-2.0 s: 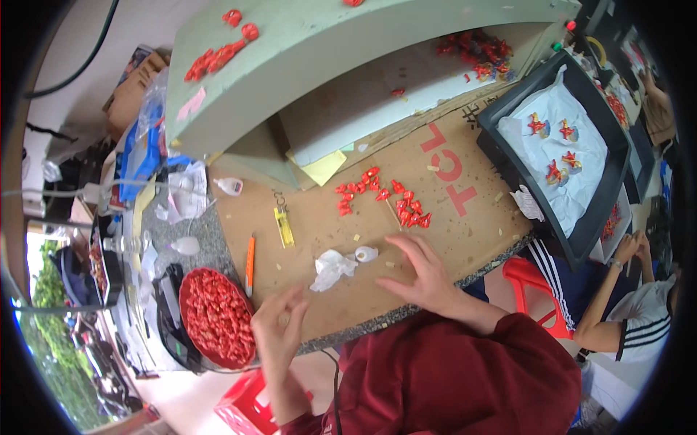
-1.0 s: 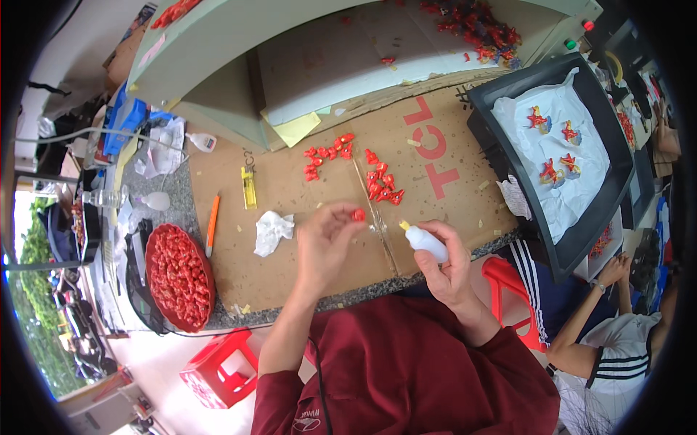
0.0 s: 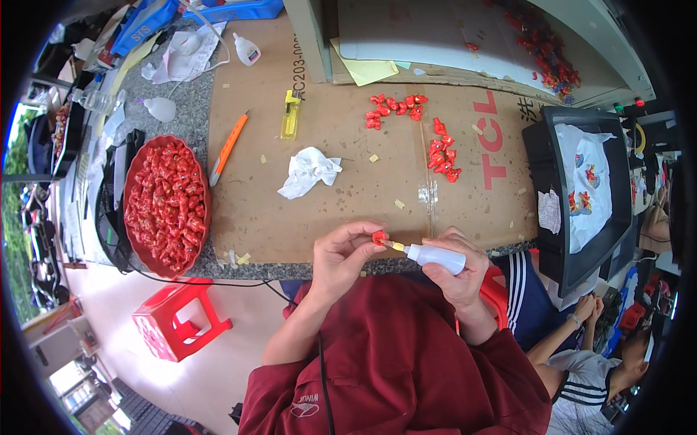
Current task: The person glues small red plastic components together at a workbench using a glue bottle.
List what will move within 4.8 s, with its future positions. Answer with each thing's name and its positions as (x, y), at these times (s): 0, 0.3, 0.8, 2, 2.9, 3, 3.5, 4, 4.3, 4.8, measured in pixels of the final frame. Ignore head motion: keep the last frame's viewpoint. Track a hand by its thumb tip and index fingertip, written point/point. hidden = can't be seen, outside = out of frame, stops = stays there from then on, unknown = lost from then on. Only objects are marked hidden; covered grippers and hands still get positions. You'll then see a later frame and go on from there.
white glue bottle with yellow nozzle: (438, 258) (437, 257) (440, 259) (444, 252) (444, 235) (427, 219) (375, 183) stops
small red plastic socket piece: (379, 237) (382, 237) (377, 234) (378, 235) (376, 239) (368, 239) (357, 239) (375, 251) (391, 257) (389, 264)
small red plastic piece: (372, 124) (372, 124) (372, 124) (372, 124) (372, 124) (372, 124) (372, 124) (403, 230) (401, 254) (396, 257)
left hand: (377, 245)/(380, 226) (379, 245)/(381, 226) (376, 243)/(375, 225) (374, 244)/(375, 224) (372, 247)/(372, 230) (366, 249)/(366, 233) (357, 248)/(352, 232) (372, 256)/(371, 239) (388, 262)/(390, 245) (385, 269)/(387, 253)
right hand: (418, 266)/(426, 241) (418, 265)/(426, 239) (421, 269)/(430, 242) (425, 259)/(435, 234) (426, 247)/(436, 219) (409, 230)/(417, 203) (393, 164)/(394, 145) (416, 230)/(408, 218) (412, 255)/(407, 243) (403, 262)/(401, 253)

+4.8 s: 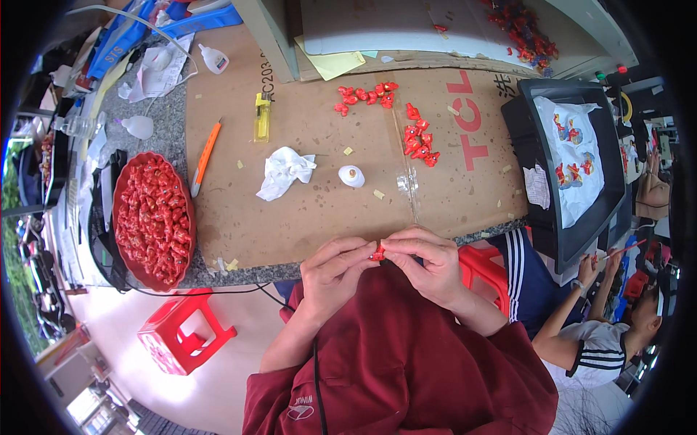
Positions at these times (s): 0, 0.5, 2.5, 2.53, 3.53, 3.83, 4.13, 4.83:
white glue bottle with yellow nozzle: (351, 175) (351, 175) (351, 175) (351, 175) (351, 175) (361, 173) (439, 190) (428, 191)
small red plastic socket piece: (376, 256) (365, 256) (346, 263) (347, 262) hidden hidden hidden hidden
small red plastic piece: (380, 248) (369, 249) (355, 260) (356, 260) hidden hidden hidden hidden
left hand: (373, 261)/(372, 245) (360, 261)/(359, 247) (340, 269)/(336, 259) (341, 269)/(337, 259) (170, 238)/(150, 233) (320, 137)/(316, 122) (402, 144)/(402, 125) (387, 215)/(383, 200)
right hand: (388, 252)/(385, 244) (377, 254)/(373, 244) (362, 264)/(357, 257) (363, 264)/(358, 258) (373, 201)/(385, 170) (363, 186)/(371, 157) (425, 200)/(434, 180) (411, 203)/(415, 178)

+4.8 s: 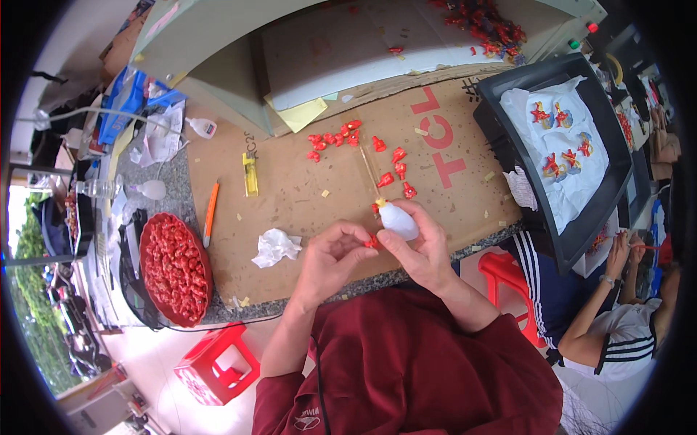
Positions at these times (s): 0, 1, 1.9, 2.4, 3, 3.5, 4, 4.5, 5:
white glue bottle with yellow nozzle: (396, 221) (386, 283) (385, 283) (389, 284) (394, 280) (394, 277) (364, 240) (313, 220) (313, 220)
small red plastic socket piece: (371, 243) (342, 272) (340, 272) (339, 271) (339, 272) (344, 274) (337, 272) (329, 277) (332, 276)
left hand: (369, 246)/(362, 233) (344, 280)/(337, 264) unknown
right hand: (385, 234)/(388, 208) (379, 294)/(378, 266) (379, 291)/(380, 267) (381, 294)/(382, 269) (385, 290)/(384, 265) (385, 286)/(385, 262) (358, 250)/(358, 224) (351, 190)/(347, 171) (349, 137)/(350, 128)

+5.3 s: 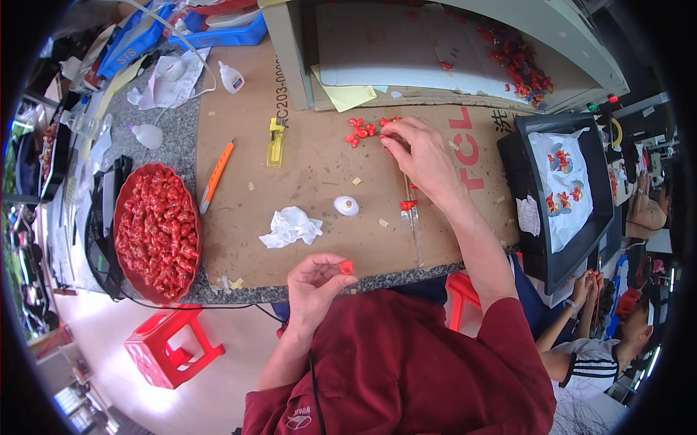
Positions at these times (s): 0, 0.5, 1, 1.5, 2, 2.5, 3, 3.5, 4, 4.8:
white glue bottle with yellow nozzle: (346, 204) (346, 204) (346, 204) (346, 204) (346, 204) (346, 204) (351, 209) (437, 224) (441, 235) (405, 256)
small red plastic socket piece: (346, 268) (347, 268) (367, 270) (369, 276) (370, 277) (366, 273) (309, 257) hidden hidden hidden
small red plastic piece: hidden (384, 173) (374, 266) (373, 268) (375, 270) (370, 265) (314, 248) hidden hidden hidden
small red plastic socket piece: hidden (380, 185) (381, 187) (381, 187) (381, 187) (381, 187) (381, 187) (381, 187) (375, 222) (360, 257)
left hand: (349, 275)/(341, 259) (350, 277)/(342, 261) (367, 274)/(363, 261) (366, 278)/(360, 270) (367, 280)/(364, 273) (363, 278)/(358, 269) (305, 262)/(294, 248) (281, 217)/(270, 200) (375, 226)/(376, 213) (359, 263)/(356, 249)
right hand: (385, 140)/(388, 130) (391, 180)/(387, 167) (387, 270)/(372, 257) (381, 271)/(376, 259) (381, 274)/(376, 264) (377, 268)/(371, 256) (357, 222)/(358, 199) (424, 234)/(433, 212) (424, 243)/(430, 222) (391, 271)/(396, 244)

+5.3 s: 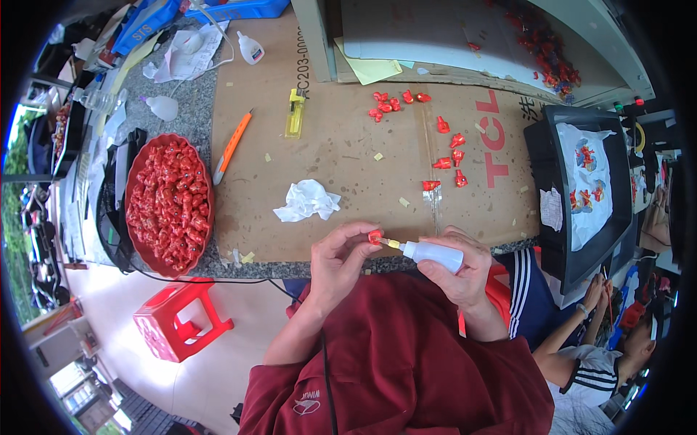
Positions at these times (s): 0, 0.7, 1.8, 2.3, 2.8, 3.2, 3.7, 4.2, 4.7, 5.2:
white glue bottle with yellow nozzle: (433, 256) (435, 257) (441, 256) (441, 253) (441, 252) (428, 216) (357, 181) stops
small red plastic socket piece: (375, 236) (378, 236) (373, 236) (377, 237) (378, 236) (368, 235) (355, 237) (367, 244) (391, 253) (388, 259)
small red plastic piece: (375, 114) (375, 114) (375, 114) (375, 114) (375, 114) (375, 114) (375, 114) (395, 215) (398, 247) (393, 253)
left hand: (373, 243)/(374, 227) (376, 245)/(378, 228) (373, 242)/(370, 227) (372, 244)/(373, 228) (375, 245)/(373, 228) (367, 244)/(364, 228) (358, 247)/(351, 231) (367, 252)/(361, 235) (384, 259)/(386, 245) (380, 262)/(383, 250)
right hand: (418, 265)/(425, 238) (420, 265)/(426, 240) (425, 263)/(431, 241) (425, 259)/(432, 237) (425, 260)/(432, 237) (412, 228)/(419, 203) (381, 169)/(383, 149) (407, 209)/(398, 198) (406, 251)/(401, 239) (400, 256)/(394, 245)

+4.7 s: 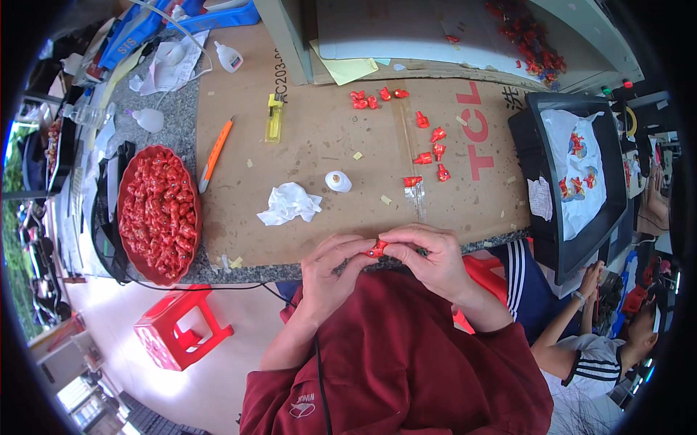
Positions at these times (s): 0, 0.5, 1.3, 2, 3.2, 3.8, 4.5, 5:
white glue bottle with yellow nozzle: (338, 182) (338, 182) (338, 182) (444, 198) (402, 228) (402, 236) (415, 257) (418, 256)
small red plastic socket piece: (375, 251) (373, 257) (300, 249) hidden hidden hidden hidden hidden
small red plastic piece: (381, 245) (377, 250) (305, 239) hidden hidden hidden hidden hidden
small red plastic socket piece: (412, 182) (412, 182) (412, 182) (412, 182) (372, 242) (363, 237) stops
left hand: (370, 257)/(369, 243) (365, 261)/(367, 248) (302, 257)/(292, 244) (315, 218)/(303, 199) (363, 248)/(363, 236) (361, 244)/(358, 227) (354, 239)/(358, 225) (356, 242)/(359, 226)
right hand: (390, 248)/(384, 237) (385, 253)/(378, 242) (331, 241)/(327, 228) (430, 207)/(442, 183) (385, 240)/(387, 218) (386, 252)/(391, 222) (395, 267)/(402, 237) (397, 268)/(403, 237)

